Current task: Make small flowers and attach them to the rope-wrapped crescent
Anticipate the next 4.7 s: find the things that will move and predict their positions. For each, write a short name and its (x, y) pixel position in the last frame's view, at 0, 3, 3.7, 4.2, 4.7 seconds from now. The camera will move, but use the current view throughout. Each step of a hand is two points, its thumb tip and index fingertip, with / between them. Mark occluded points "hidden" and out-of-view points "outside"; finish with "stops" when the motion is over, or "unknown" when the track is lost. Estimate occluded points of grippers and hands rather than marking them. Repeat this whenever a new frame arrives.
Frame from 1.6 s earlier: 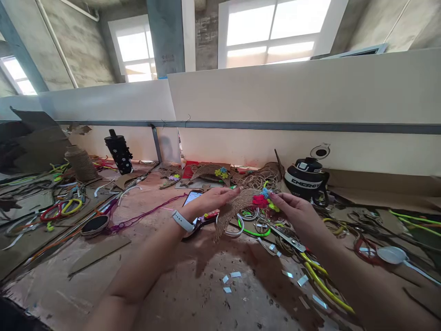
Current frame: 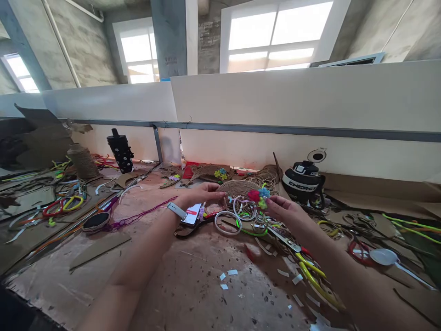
rope-wrapped crescent with flowers: (240, 188) hidden (237, 178) stops
large red-and-yellow-handled scissors: (300, 254) (273, 230) stops
right hand: (264, 200)/(262, 201) (272, 241)/(281, 237) (269, 243)/(278, 235) (272, 240)/(281, 239) (278, 243)/(279, 240)

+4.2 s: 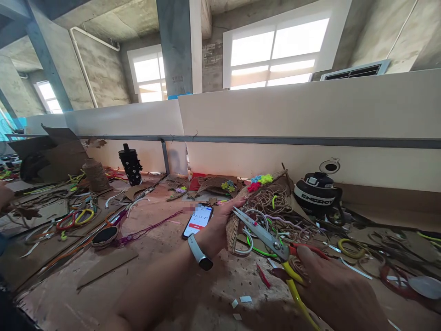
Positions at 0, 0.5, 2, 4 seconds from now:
rope-wrapped crescent with flowers: (245, 195) (247, 195) (255, 207) (228, 194)
left hand: (246, 200)/(252, 200) (248, 200)/(254, 200) (257, 213)/(250, 216) (232, 189)/(233, 185)

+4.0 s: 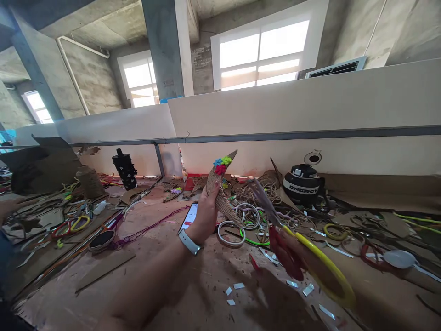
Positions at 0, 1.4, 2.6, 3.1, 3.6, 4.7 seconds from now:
rope-wrapped crescent with flowers: (216, 188) (228, 210) (207, 196) stops
large red-and-yellow-handled scissors: hidden (285, 258) (289, 237) (288, 236) (291, 239) (294, 240)
left hand: (220, 183)/(221, 179) (252, 228)/(250, 222) (230, 214)/(233, 206) (237, 220)/(238, 215) (237, 220)/(239, 217) (236, 221)/(239, 213)

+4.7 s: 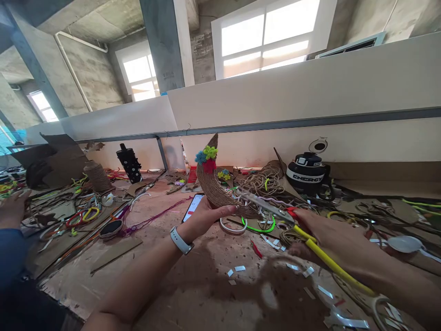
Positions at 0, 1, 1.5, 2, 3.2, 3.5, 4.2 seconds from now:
rope-wrapped crescent with flowers: (210, 186) (210, 187) (211, 191) (210, 189) (247, 220) (253, 236) (254, 221)
large red-and-yellow-handled scissors: (294, 224) (288, 222) (289, 224) (289, 225) (281, 253) stops
left hand: (237, 207)/(240, 201) (228, 196)/(232, 193) (233, 201)/(233, 201) (227, 195)/(230, 200) (251, 224)/(253, 238) (260, 242)/(264, 248) (255, 224)/(263, 233)
right hand: (287, 241)/(289, 225) (281, 227)/(290, 230) unknown

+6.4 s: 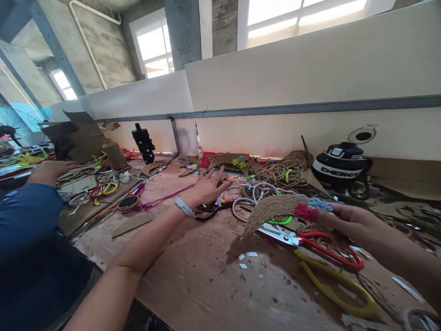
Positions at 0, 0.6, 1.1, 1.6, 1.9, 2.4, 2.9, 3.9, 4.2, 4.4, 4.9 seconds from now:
rope-wrapped crescent with flowers: (279, 206) (271, 220) (250, 226) (248, 234) (245, 232) (245, 231) (244, 226) (239, 235) (239, 237) (238, 236) (240, 240)
left hand: (233, 192)/(234, 183) (227, 191)/(222, 178) (266, 252)/(255, 212) (257, 253)/(256, 217) (253, 246)/(255, 221) (250, 244)/(254, 219) (259, 243)/(262, 223) (264, 223)/(263, 229) (272, 228)/(261, 237) (268, 219)/(259, 234) (267, 239)/(264, 241)
right hand: (309, 209)/(313, 224) (295, 220)/(306, 242) (268, 232)/(273, 248) (264, 237)/(261, 236) (266, 248)/(259, 216) (265, 246)/(260, 220) (264, 238)/(266, 247) (268, 235)/(267, 246) (267, 238)/(264, 243) (268, 234)/(269, 244) (270, 234)/(269, 246)

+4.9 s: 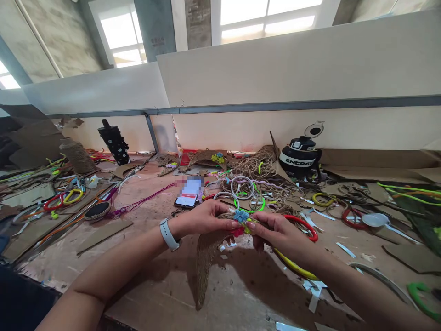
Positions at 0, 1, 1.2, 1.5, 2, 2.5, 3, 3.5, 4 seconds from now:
rope-wrapped crescent with flowers: (219, 232) (215, 235) (216, 236) (216, 238) (225, 228) (235, 255) (233, 250) (220, 223) (214, 215)
left hand: (243, 226)/(241, 229) (246, 225)/(239, 233) (245, 240)/(241, 236) (245, 243)/(241, 237) (237, 230)/(238, 230) (243, 250)/(240, 253) (248, 250)/(247, 254) (232, 208)/(231, 214) (206, 213)/(207, 210)
right hand: (245, 222)/(245, 233) (243, 227)/(246, 235) (245, 222)/(246, 235) (241, 227)/(245, 239) (253, 210)/(251, 206) (235, 219)/(237, 201) (233, 218)/(235, 220) (246, 221)/(243, 226) (261, 239)/(254, 220)

